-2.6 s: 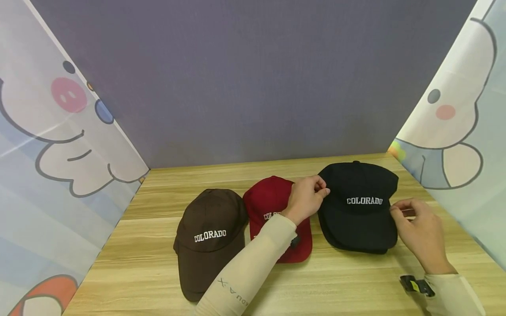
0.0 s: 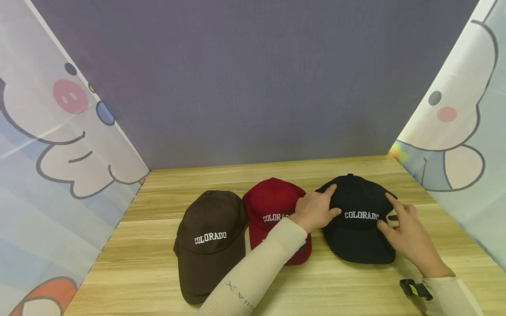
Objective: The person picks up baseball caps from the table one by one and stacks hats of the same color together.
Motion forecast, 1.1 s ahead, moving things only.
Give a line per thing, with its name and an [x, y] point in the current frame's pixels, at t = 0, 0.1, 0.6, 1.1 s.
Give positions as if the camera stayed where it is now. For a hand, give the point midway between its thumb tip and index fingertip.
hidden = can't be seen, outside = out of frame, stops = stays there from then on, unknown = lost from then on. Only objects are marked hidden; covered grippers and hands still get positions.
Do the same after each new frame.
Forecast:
left hand: [342, 200] [342, 200] [338, 198] [302, 174]

